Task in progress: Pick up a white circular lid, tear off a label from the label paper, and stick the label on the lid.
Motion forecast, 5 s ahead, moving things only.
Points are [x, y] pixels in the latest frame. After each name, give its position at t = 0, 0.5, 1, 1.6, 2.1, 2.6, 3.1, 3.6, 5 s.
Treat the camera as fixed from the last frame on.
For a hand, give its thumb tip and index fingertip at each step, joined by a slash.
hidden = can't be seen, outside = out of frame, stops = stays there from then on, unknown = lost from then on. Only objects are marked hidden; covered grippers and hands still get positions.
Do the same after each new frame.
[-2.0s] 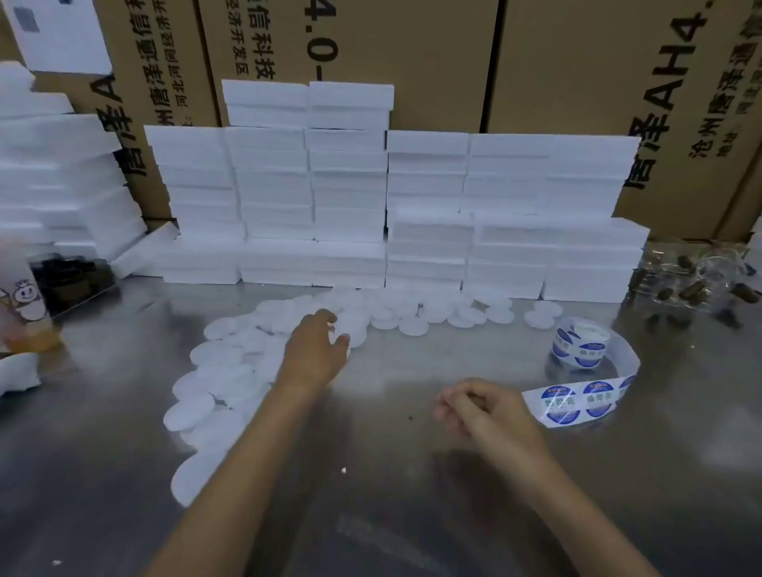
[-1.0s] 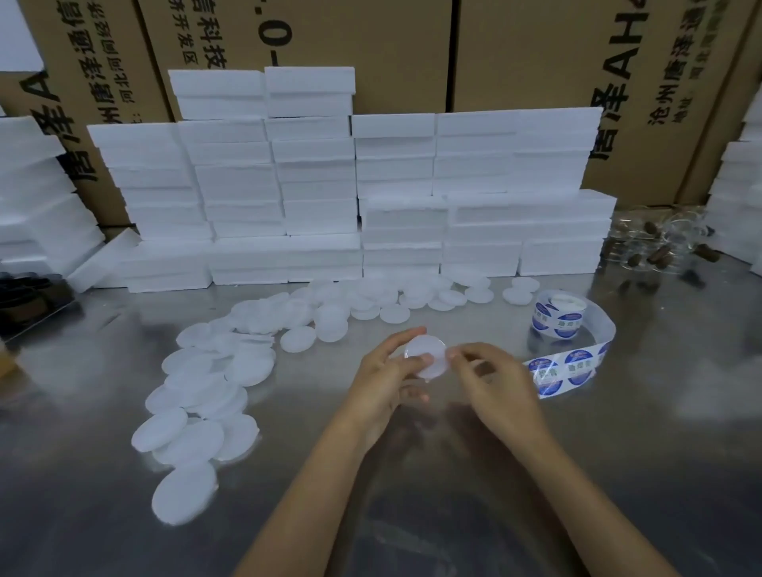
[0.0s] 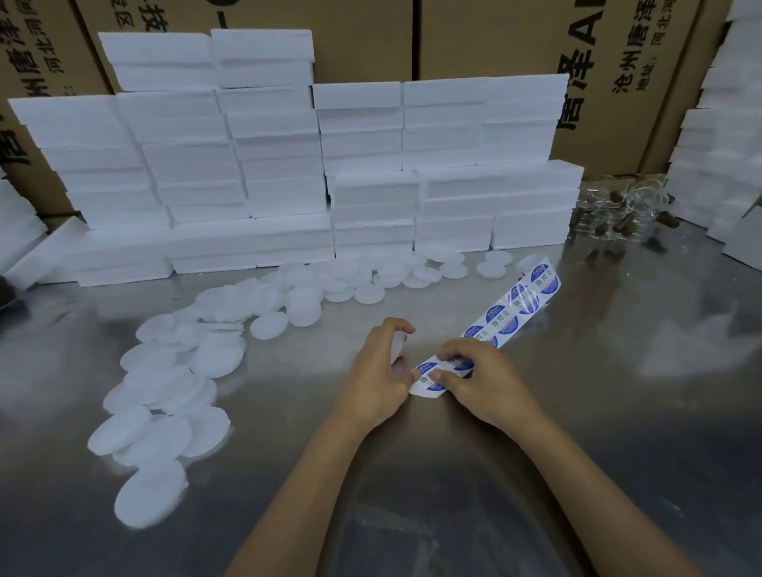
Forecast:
roll of blue and white labels: [510, 314] [511, 315] [514, 315] [539, 310] stops
white circular lid: [396, 346] [399, 347] [384, 344] [403, 336] [421, 336] [417, 333] [432, 342] [434, 346] [587, 349]
left hand: [416, 369]/[415, 331] [421, 369]/[414, 332] [397, 350]/[403, 323] [362, 305]/[409, 312] [384, 306]/[424, 313] [382, 305]/[420, 311] [403, 308]/[446, 317] [406, 314]/[446, 322] [392, 341]/[397, 325]
right hand: [434, 371]/[439, 357] [437, 372]/[440, 361] [423, 381]/[425, 386] [421, 337]/[435, 315] [418, 340]/[433, 319] [415, 336]/[453, 299] [439, 315]/[460, 350] [429, 325]/[457, 352] [594, 348]/[611, 326]

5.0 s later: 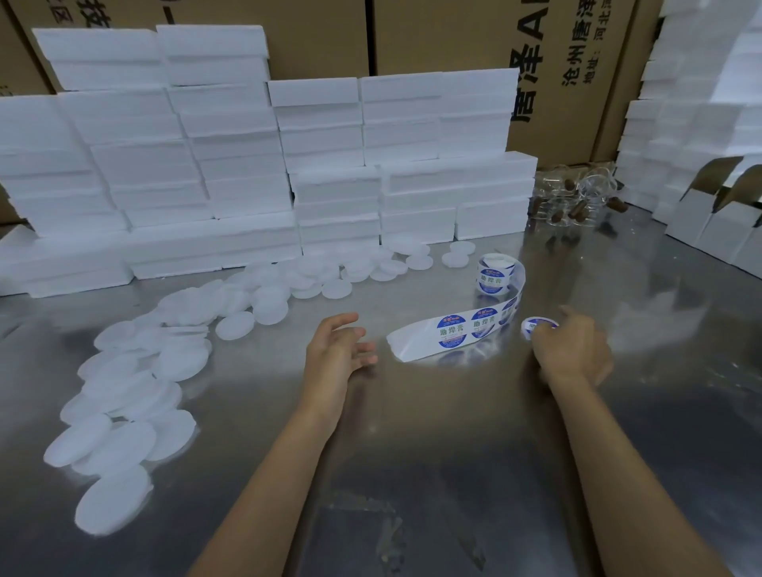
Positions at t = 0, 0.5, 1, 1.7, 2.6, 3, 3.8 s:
roll of blue and white labels: [494, 300] [491, 289] [494, 278] [493, 278] [477, 283] [465, 294] [461, 298]
white circular lid: [270, 312] [271, 307] [274, 301] [368, 340] [375, 326] [376, 330] [378, 354]
left hand: [356, 332]/[360, 317] [290, 326]/[273, 301] [292, 303]/[291, 311] [376, 327]/[383, 311] [396, 312]/[405, 321] [394, 309]/[409, 327] [390, 321]/[404, 334]
right hand: [547, 327]/[561, 306] [430, 333]/[426, 311] [449, 325]/[449, 292] [464, 324]/[461, 294] [413, 323]/[411, 312] [409, 325]/[409, 318] [410, 328]/[410, 326]

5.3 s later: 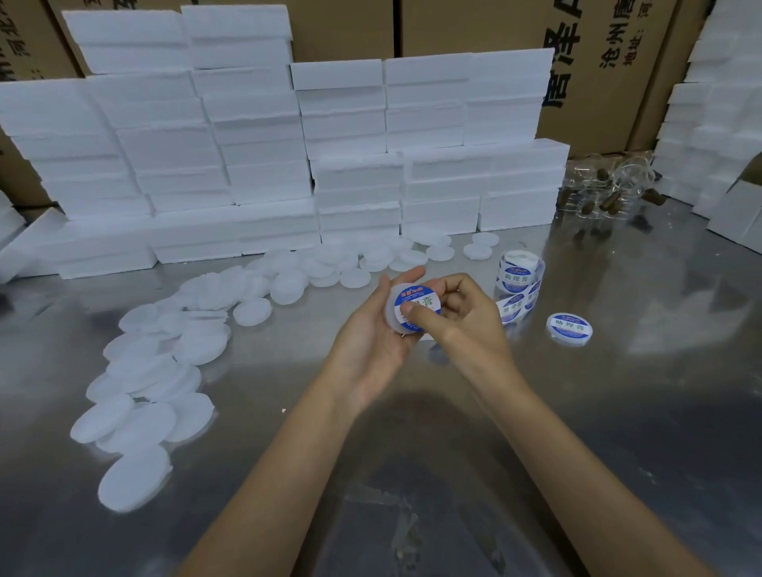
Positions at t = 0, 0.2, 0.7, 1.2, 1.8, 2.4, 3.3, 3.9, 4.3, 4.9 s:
white circular lid: [411, 308] [413, 309] [408, 306] [427, 319] [419, 321] [554, 300] [550, 326] stops
white circular lid: [254, 309] [254, 309] [254, 309] [254, 309] [254, 309] [254, 309] [263, 310] [344, 297] [402, 302] [390, 299]
left hand: [385, 281]/[421, 279] [388, 282]/[425, 280] [391, 283]/[425, 276] [410, 292]/[450, 291] [423, 308]/[441, 295] [385, 319]/[401, 319] [266, 327]/[267, 327] [339, 292]/[334, 298] [391, 297]/[393, 315] [383, 299]/[385, 316]
right hand: [404, 306]/[426, 297] [403, 310]/[426, 299] [392, 310]/[440, 283] [445, 288]/[456, 334] [430, 291]/[442, 343] [568, 302]/[567, 322] [461, 308]/[482, 348] [458, 320]/[463, 297] [449, 317]/[443, 320] [411, 343]/[375, 324]

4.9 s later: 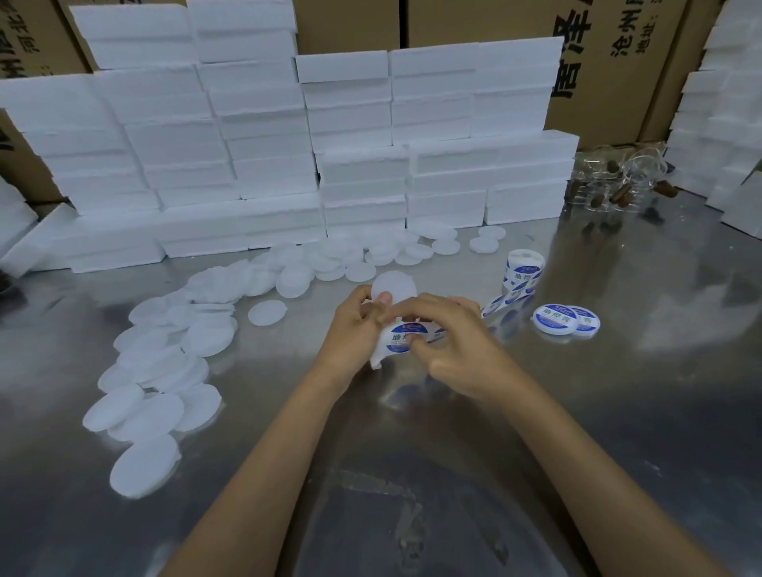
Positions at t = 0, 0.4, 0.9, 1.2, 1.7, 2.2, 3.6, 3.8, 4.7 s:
white circular lid: [394, 292] [392, 299] [354, 323] [342, 296] [402, 303] [410, 306] [390, 309] stops
left hand: [387, 292]/[389, 309] [384, 299]/[386, 313] [348, 317]/[340, 336] [338, 294]/[347, 293] [388, 297]/[400, 275] [390, 299]/[405, 275] [384, 299]/[374, 286] [379, 292]/[378, 290] [373, 297]/[379, 284]
right hand: [415, 336]/[379, 317] [404, 339]/[386, 341] [425, 311]/[429, 301] [419, 303]/[422, 283] [404, 303]/[413, 279] [402, 306]/[406, 283] [393, 310]/[394, 276] [405, 301]/[396, 274] [395, 317]/[391, 276]

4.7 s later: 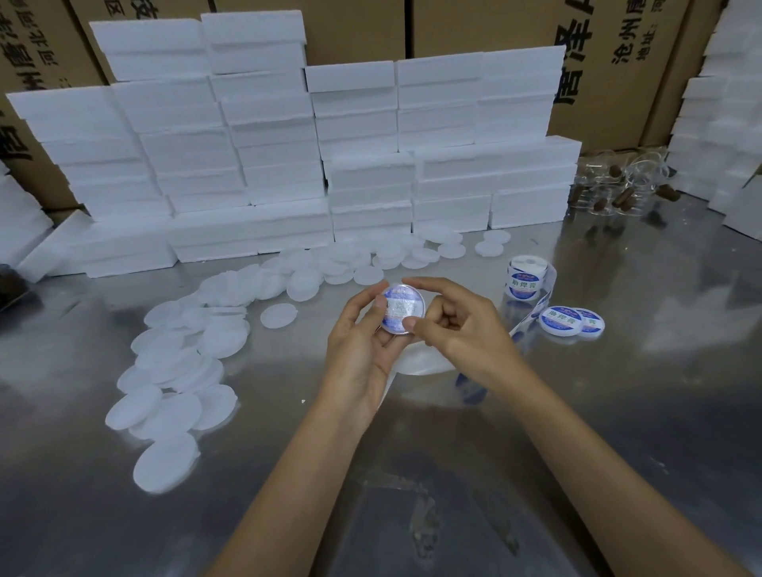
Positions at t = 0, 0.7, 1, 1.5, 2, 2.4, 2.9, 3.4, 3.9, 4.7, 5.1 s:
roll of blue and white labels: [526, 283] [526, 283] [526, 283] [526, 283] [526, 283] [526, 283] [526, 283] [526, 283] [508, 298] [505, 308] [520, 284]
white circular lid: [402, 308] [446, 344] [440, 343] [443, 360] [580, 316] [567, 318] stops
white circular lid: [279, 315] [279, 315] [279, 315] [279, 315] [279, 315] [282, 313] [345, 308] [381, 312] [392, 314] [385, 326] [373, 332]
left hand: [385, 300]/[390, 287] [422, 333]/[418, 303] [409, 332]/[410, 309] [361, 318]/[371, 309] [321, 319]/[330, 310] [292, 334]/[282, 317] [325, 307]/[334, 308] [376, 301]/[382, 302] [388, 299]/[386, 313] [386, 315]/[386, 324] [371, 320]/[369, 327]
right hand: [406, 319]/[402, 280] [464, 308]/[452, 302] [437, 340]/[434, 312] [460, 341]/[440, 343] [612, 319]/[601, 301] [471, 306]/[467, 302] [413, 317]/[416, 294] [439, 339]/[429, 301] [427, 348]/[419, 351] [413, 341]/[397, 335] [427, 312]/[427, 295]

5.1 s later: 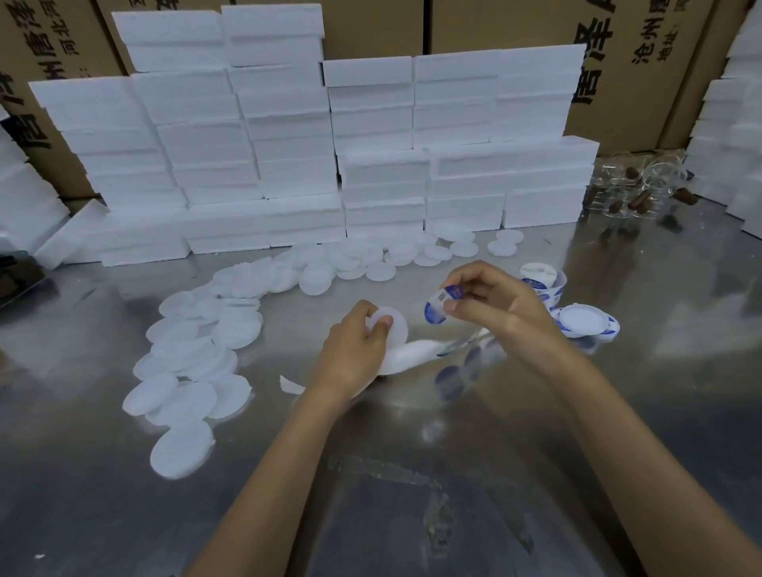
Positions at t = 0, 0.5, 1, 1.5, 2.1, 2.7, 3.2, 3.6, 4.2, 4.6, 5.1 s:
white circular lid: [388, 327] [420, 306] [433, 305] [430, 294] [448, 311] [433, 303] [503, 275] [586, 313] stops
white circular lid: [316, 281] [316, 281] [316, 281] [316, 281] [316, 281] [316, 281] [316, 281] [316, 281] [316, 281] [323, 278] [403, 268]
left hand: [385, 315]/[382, 322] [413, 299]/[437, 300] [417, 297]/[444, 296] [415, 290]/[442, 292] [433, 306]/[462, 304] [414, 295]/[439, 293] [398, 293]/[406, 282] [389, 308]/[405, 297] [295, 307]/[295, 294] [325, 283]/[301, 275] [378, 278]/[402, 258]
right hand: [444, 308]/[444, 292] [426, 303]/[436, 284] [427, 304]/[435, 285] [419, 301]/[449, 243] [459, 271]/[438, 300] [448, 285]/[428, 269] [483, 286]/[509, 258] [579, 308]/[605, 309] [407, 330]/[407, 318] [407, 325]/[408, 323] [437, 276]/[424, 301]

